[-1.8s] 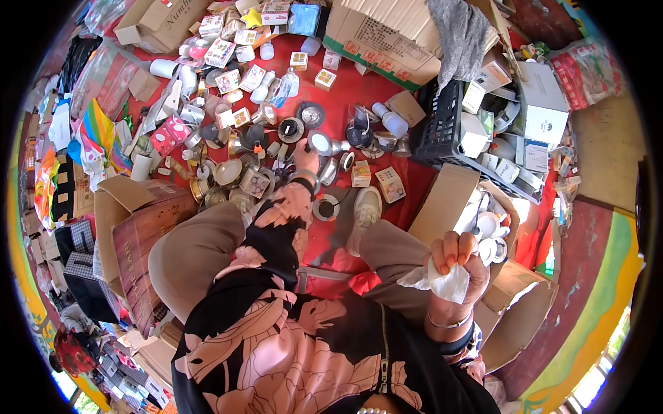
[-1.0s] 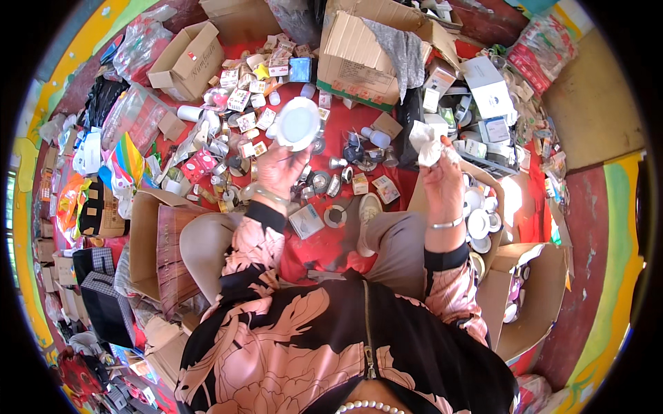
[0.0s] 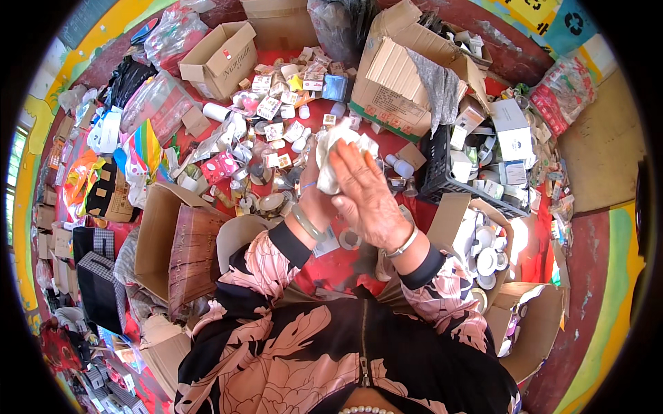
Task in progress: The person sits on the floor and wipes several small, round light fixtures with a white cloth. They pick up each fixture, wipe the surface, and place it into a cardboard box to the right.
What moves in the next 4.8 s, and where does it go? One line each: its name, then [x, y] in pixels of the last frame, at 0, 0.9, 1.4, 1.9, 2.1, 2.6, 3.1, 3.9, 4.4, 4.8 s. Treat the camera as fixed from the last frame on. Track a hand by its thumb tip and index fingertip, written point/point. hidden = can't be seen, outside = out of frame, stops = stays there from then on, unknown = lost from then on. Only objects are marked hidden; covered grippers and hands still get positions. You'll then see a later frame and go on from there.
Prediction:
round silver downlight with white face and black back: [331, 164] [358, 168] [356, 190] [339, 165] [351, 185] [335, 163] [343, 178] [338, 170] stops
white wiping cloth: [342, 151] [344, 157] [366, 151] [358, 167] [370, 146] [342, 176] [372, 143] [397, 148] [410, 161] [400, 139]
left hand: [322, 153]/[341, 141] [350, 175]/[354, 157] [337, 160]/[358, 156] [333, 158]/[347, 148] [343, 167]/[351, 156] [345, 170]/[337, 148] [333, 165]/[342, 149] [330, 165]/[342, 150] [335, 166]/[339, 150] [341, 173]/[336, 149]
right hand: [338, 197]/[334, 157] [352, 187]/[351, 173] [361, 172]/[365, 166] [358, 183]/[360, 176] [363, 171]/[366, 164] [348, 188]/[350, 182] [369, 165]/[370, 157] [415, 144]/[401, 125] [426, 141]/[411, 139] [413, 144]/[410, 127]

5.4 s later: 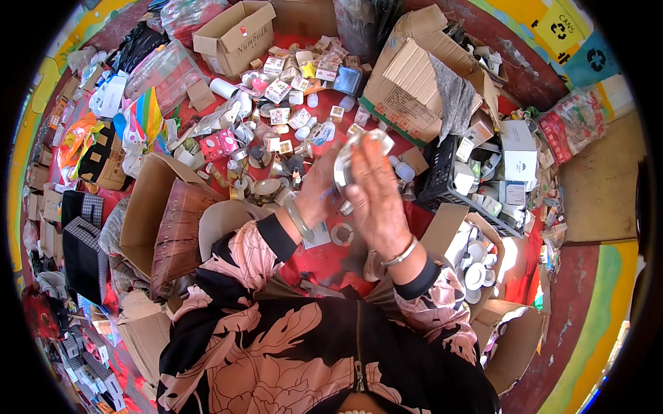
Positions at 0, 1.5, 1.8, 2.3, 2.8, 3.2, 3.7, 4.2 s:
round silver downlight with white face and black back: [346, 174] [353, 181] [348, 171] [364, 206] [347, 166] [416, 143] [360, 144] [373, 153]
white wiping cloth: [366, 146] [395, 156] [398, 166] [399, 193] [366, 201] [440, 159] [385, 157] [372, 148]
left hand: [354, 179]/[354, 150] [350, 172]/[362, 156] [327, 139]/[351, 140] [362, 164]/[373, 178] [326, 137]/[351, 138] [331, 141]/[342, 135] [343, 153]/[356, 124] [365, 170]/[363, 137]
right hand: [344, 193]/[348, 155] [417, 155]/[413, 147] [423, 157]/[415, 153] [385, 187]/[387, 180] [371, 175]/[372, 174] [419, 177]/[422, 169] [376, 187]/[376, 170] [376, 182]/[371, 161]

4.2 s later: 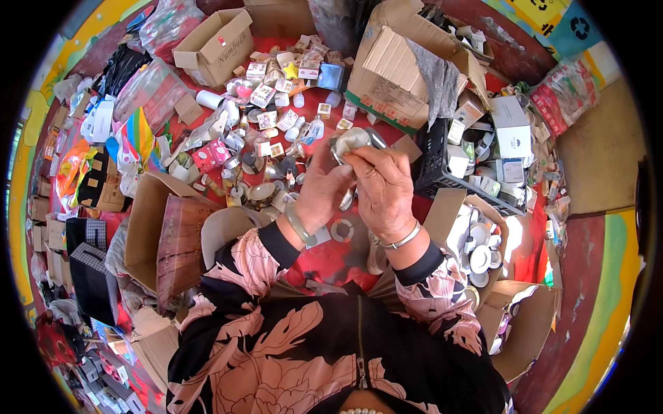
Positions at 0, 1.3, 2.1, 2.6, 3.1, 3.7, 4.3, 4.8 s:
round silver downlight with white face and black back: [355, 147] [336, 154] [348, 175] [350, 183] [354, 182] [356, 191] [357, 198] [351, 190]
white wiping cloth: [352, 143] [369, 144] [389, 159] [361, 159] [363, 154] [347, 159] [390, 150] [366, 166]
left hand: [348, 165]/[344, 132] [311, 142]/[338, 133] [338, 190]/[353, 153] [355, 205]/[364, 174] [362, 206]/[369, 181] [364, 211]/[359, 192] [352, 218]/[366, 192] [352, 205]/[362, 180]
right hand: [361, 176]/[352, 156] [370, 171]/[371, 161] [397, 160]/[400, 152] [380, 181]/[379, 174] [382, 179]/[381, 172] [370, 178]/[369, 157] [396, 150]/[396, 147] [374, 181]/[368, 172]

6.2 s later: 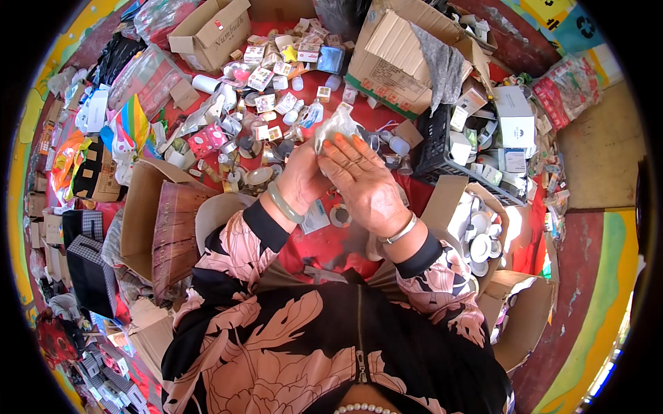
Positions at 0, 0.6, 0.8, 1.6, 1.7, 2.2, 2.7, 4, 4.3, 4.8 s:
round silver downlight with white face and black back: [331, 148] [329, 142] [322, 123] [349, 158] [351, 159] [330, 134] [336, 138] [334, 125] [339, 124] [350, 132]
white wiping cloth: [338, 127] [335, 122] [337, 173] [367, 134] [368, 133] [360, 142] [365, 135] [355, 138] [369, 164] [371, 127]
left hand: [324, 127]/[347, 127] [310, 118]/[335, 113] [294, 110]/[325, 103] [327, 147]/[357, 130] [331, 148]/[358, 131] [307, 119]/[333, 108] [317, 118]/[342, 112] [310, 110]/[328, 106] [324, 116]/[333, 106] [331, 115]/[365, 108]
right hand: [347, 174]/[331, 157] [340, 169]/[325, 151] [365, 162]/[355, 148] [377, 148]/[375, 132] [377, 147]/[373, 131] [374, 154]/[369, 141] [370, 147]/[369, 135] [361, 139]/[362, 134] [370, 138]/[366, 138] [375, 134]/[378, 108]

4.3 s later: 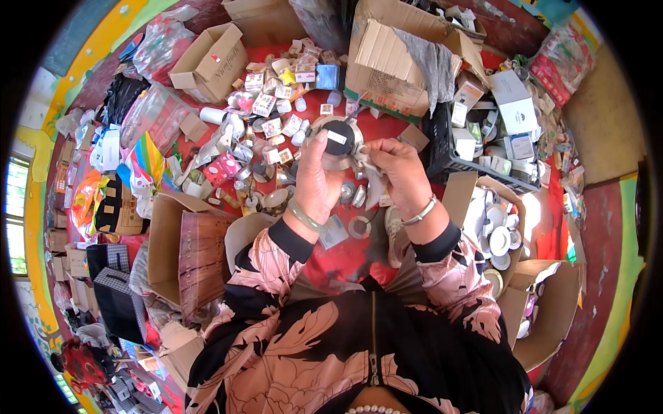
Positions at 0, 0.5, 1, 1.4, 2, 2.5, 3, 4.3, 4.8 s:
round silver downlight with white face and black back: [336, 142] [346, 148] [357, 152] [360, 171] [353, 159] [342, 144] [351, 158] [320, 156] [326, 161]
white wiping cloth: [370, 175] [364, 140] [406, 131] [359, 155] [375, 165] [401, 147] [387, 161] [368, 164] [361, 163]
left hand: [320, 136]/[328, 125] [324, 135]/[356, 123] [352, 169]/[341, 118] [371, 194]/[364, 142] [365, 189]/[343, 128] [358, 174]/[320, 120] [362, 181]/[338, 125] [292, 147]/[317, 134] [303, 148]/[324, 132]
right hand: [367, 151]/[363, 151] [369, 146]/[368, 121] [405, 133]/[406, 117] [369, 155]/[363, 143] [378, 161]/[377, 152] [403, 141]/[401, 128] [393, 154]/[391, 134] [379, 154]/[369, 137] [357, 162]/[364, 150]

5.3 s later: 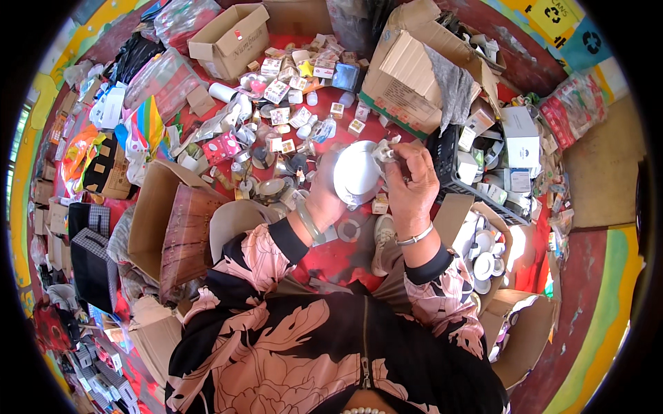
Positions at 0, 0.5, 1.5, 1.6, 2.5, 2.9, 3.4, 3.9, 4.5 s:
round silver downlight with white face and black back: [356, 173] [346, 158] [363, 181] [367, 193] [361, 166] [345, 155] [340, 160] [343, 143] [340, 136]
white wiping cloth: [383, 157] [355, 180] [381, 159] [363, 165] [342, 190] [348, 189] [387, 154] [333, 258] [418, 136]
left hand: [368, 173]/[357, 146] [331, 142]/[352, 137] [353, 155]/[370, 154] [355, 162]/[372, 160] [343, 154]/[364, 156] [324, 138]/[351, 137] [326, 143]/[344, 130] [338, 141]/[348, 132] [313, 124]/[351, 135]
right hand: [388, 164]/[393, 150] [369, 189]/[362, 175] [385, 173]/[386, 158] [376, 179]/[377, 164] [361, 192]/[357, 181] [367, 192]/[364, 179] [407, 164]/[412, 149] [343, 237]/[337, 226] [426, 141]/[422, 134]

